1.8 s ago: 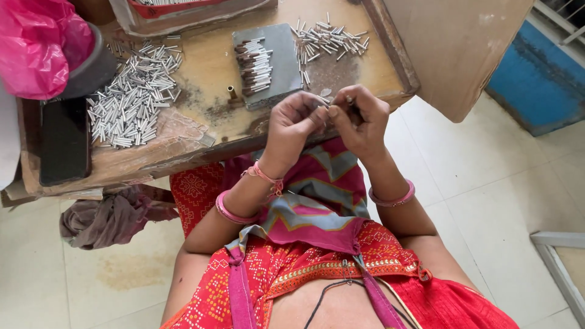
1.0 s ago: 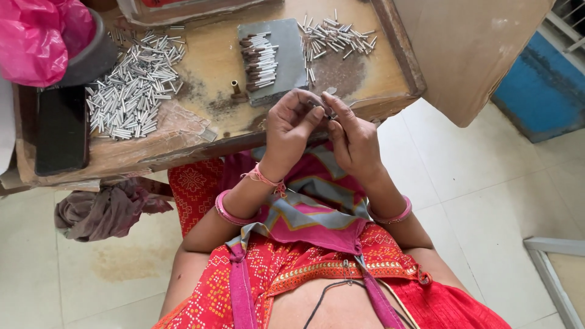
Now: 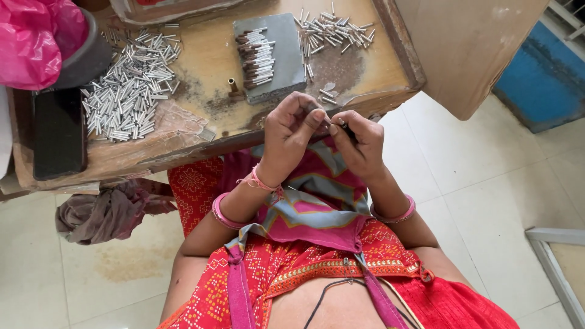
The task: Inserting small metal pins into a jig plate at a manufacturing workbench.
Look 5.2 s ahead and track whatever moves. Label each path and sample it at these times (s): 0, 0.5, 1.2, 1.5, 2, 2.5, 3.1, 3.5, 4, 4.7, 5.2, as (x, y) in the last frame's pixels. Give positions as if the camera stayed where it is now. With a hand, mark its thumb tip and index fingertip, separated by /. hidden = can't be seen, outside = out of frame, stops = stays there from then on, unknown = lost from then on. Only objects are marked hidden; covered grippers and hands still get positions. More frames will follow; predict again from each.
small dark metal tube tool: (349, 132) (355, 137) (344, 81) (350, 107) (326, 110) (349, 127) (355, 130) (356, 133) (340, 110) (337, 114) (332, 117)
small silver metal pin: (326, 93) (326, 93) (325, 76) (322, 100) (319, 103) (321, 101) (331, 113) (334, 115) hidden hidden hidden
left hand: (321, 112)/(319, 111) (332, 126)/(329, 119) (273, 70)/(273, 62) (315, 91)/(314, 93) (314, 95)/(312, 94) (323, 107)/(316, 105) (326, 114)/(322, 107) (333, 121)/(331, 114) (261, 63)/(257, 54) (314, 101)/(313, 99) (321, 111)/(321, 106)
right hand: (333, 124)/(332, 126) (335, 128)/(341, 127) (331, 78)/(335, 75) (327, 102)/(330, 95) (327, 110)/(321, 85) (333, 121)/(332, 107) (337, 120)/(340, 121) (336, 123)/(341, 124) (331, 109)/(336, 105) (327, 108)/(324, 96) (328, 117)/(326, 87)

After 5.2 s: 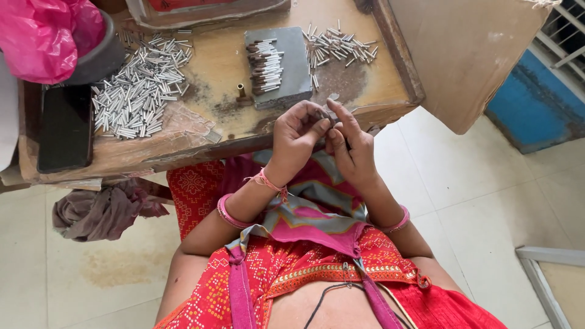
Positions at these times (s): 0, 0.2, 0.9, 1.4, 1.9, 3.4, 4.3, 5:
small dark metal tube tool: (337, 128) (335, 128) (355, 141) (353, 140) (324, 84) (332, 106) (354, 128) (350, 99)
small silver metal pin: (327, 119) (327, 119) (335, 129) (332, 131) hidden hidden hidden hidden
small silver metal pin: hidden hidden hidden hidden (318, 82) (324, 97) (336, 121) hidden
left hand: (326, 122)/(326, 118) (320, 115)/(321, 110) (332, 128)/(329, 121) (325, 131)/(325, 125) (265, 72)/(261, 67) (318, 93)/(317, 92) (333, 118)/(332, 113) (301, 89)/(297, 81)
right hand: (333, 128)/(332, 100) (336, 130)/(330, 117) (338, 133)/(342, 132) (336, 130)/(341, 132) (323, 86)/(331, 82) (332, 108)/(325, 81) (337, 123)/(341, 124) (330, 102)/(335, 103)

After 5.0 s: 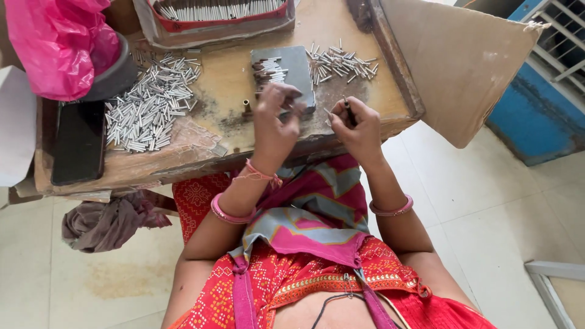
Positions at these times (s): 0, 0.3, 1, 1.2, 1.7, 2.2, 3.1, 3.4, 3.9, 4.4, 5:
small dark metal tube tool: (350, 113) (354, 131) (329, 132) (349, 143) (350, 144) (352, 149) (339, 116) (335, 107) (335, 100) (334, 119) (361, 140)
small silver metal pin: (327, 112) (328, 122) (324, 122) (328, 126) (329, 133) (333, 138) hidden hidden hidden hidden hidden
small silver metal pin: hidden hidden hidden hidden hidden hidden hidden (326, 104) (326, 87) (326, 106) (339, 129)
left hand: (303, 104)/(299, 96) (324, 118)/(323, 120) (322, 122)/(320, 119) (319, 120)/(318, 116) (323, 125)/(321, 126) (330, 136)/(326, 132) (274, 89)/(271, 81) (292, 95)/(291, 89) (320, 79)/(319, 78) (325, 108)/(324, 106) (333, 122)/(332, 121)
right hand: (331, 116)/(336, 117) (334, 125)/(335, 121) (330, 131)/(324, 108) (334, 137)/(330, 126) (333, 138)/(337, 137) (334, 142)/(338, 140) (332, 82)/(331, 73) (331, 105)/(337, 98) (338, 99)/(333, 86) (336, 121)/(330, 99) (343, 136)/(347, 135)

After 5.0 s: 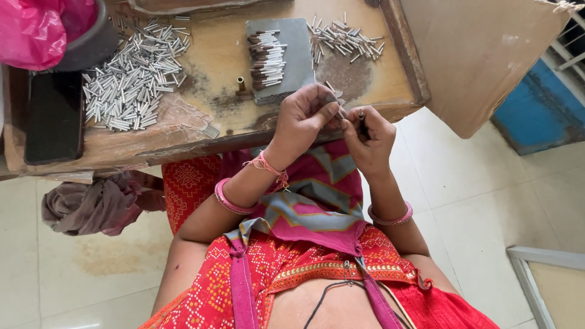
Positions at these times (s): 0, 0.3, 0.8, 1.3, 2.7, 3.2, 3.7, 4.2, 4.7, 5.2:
small dark metal tube tool: (363, 125) (362, 126) (362, 136) (356, 101) (338, 111) (338, 132) (364, 135) (362, 137) (362, 135) (361, 140)
small silver metal pin: (341, 113) (345, 115) (341, 124) (300, 99) hidden hidden hidden hidden hidden hidden
small silver metal pin: (330, 87) (330, 87) (330, 87) (335, 86) (329, 101) (335, 111) (343, 122) (340, 122) (341, 117) (338, 129)
left hand: (335, 106)/(334, 104) (341, 114)/(341, 107) (338, 117)/(335, 114) (290, 101)/(293, 95) (321, 91)/(320, 92) (330, 111)/(327, 109) (334, 117)/(336, 113) (331, 115)/(334, 102) (333, 116)/(332, 109) (336, 127)/(333, 121)
right hand: (345, 120)/(349, 120) (346, 119)/(348, 121) (344, 126)/(348, 126) (341, 91)/(345, 91) (342, 112)/(337, 99) (339, 122)/(343, 91) (346, 125)/(351, 126) (344, 127)/(348, 127) (345, 126)/(347, 126) (341, 131)/(347, 128)

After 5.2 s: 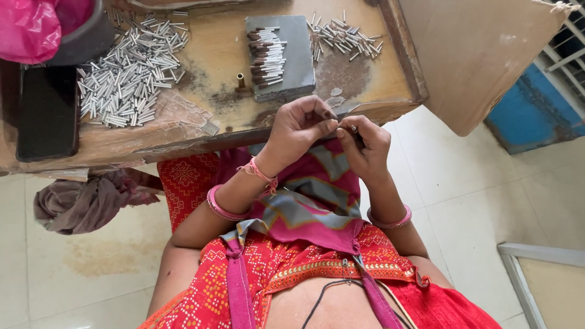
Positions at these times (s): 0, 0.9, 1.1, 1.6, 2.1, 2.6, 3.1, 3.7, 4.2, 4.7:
small dark metal tube tool: (357, 138) (333, 110) (342, 107) (332, 111) (328, 122) (350, 132) (348, 136) (348, 137) hidden hidden
small silver metal pin: hidden (322, 106) (326, 103) (322, 98) (321, 111) (329, 121) (330, 121) (331, 126) (278, 81) hidden
left hand: (333, 124)/(330, 119) (273, 79)/(263, 60) (307, 106)/(306, 104) (312, 93)/(312, 91) (318, 111)/(316, 108) (322, 116)/(322, 111) (325, 120)/(324, 114) (328, 121)/(323, 118) (277, 83)/(272, 69) (306, 110)/(314, 101)
right hand: (338, 129)/(344, 125) (330, 111)/(329, 104) (332, 106)/(335, 100) (336, 113)/(329, 99) (328, 122)/(325, 97) (333, 125)/(337, 125) (333, 125)/(334, 126) (335, 128)/(336, 127) (360, 64)/(362, 55) (343, 101)/(340, 90)

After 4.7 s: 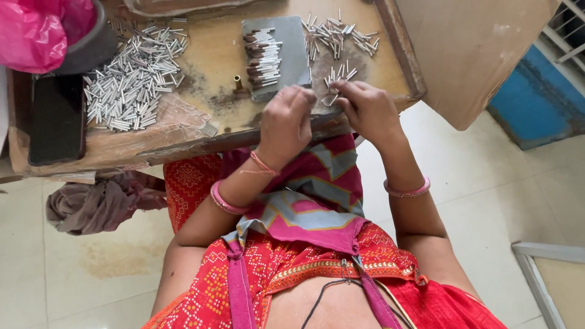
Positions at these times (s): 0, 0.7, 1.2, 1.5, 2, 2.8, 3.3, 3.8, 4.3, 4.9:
small dark metal tube tool: hidden (336, 74) (330, 94) (332, 102) (362, 126) (341, 139) (352, 135) (345, 122) (335, 84) (327, 90)
small silver metal pin: hidden (323, 64) (323, 84) (326, 91) (343, 115) (330, 117) (334, 121) (321, 117) hidden hidden
small silver metal pin: hidden hidden hidden hidden hidden hidden (320, 84) (320, 84) (319, 86) (316, 73)
left hand: (305, 108)/(312, 98) (316, 61)/(314, 61) (313, 71)/(312, 71) (323, 88)/(322, 85) (336, 116)/(337, 108) (323, 109)/(324, 109) (328, 121)/(328, 116) (316, 118)/(310, 111) (282, 72)/(281, 68) (311, 70)/(311, 64)
right hand: (342, 97)/(338, 87) (332, 75)/(332, 64) (330, 95)/(324, 75) (331, 103)/(328, 77) (342, 119)/(348, 116) (329, 130)/(334, 127) (334, 126)/(337, 122) (330, 112)/(332, 112) (326, 86)/(331, 83) (329, 90)/(322, 77)

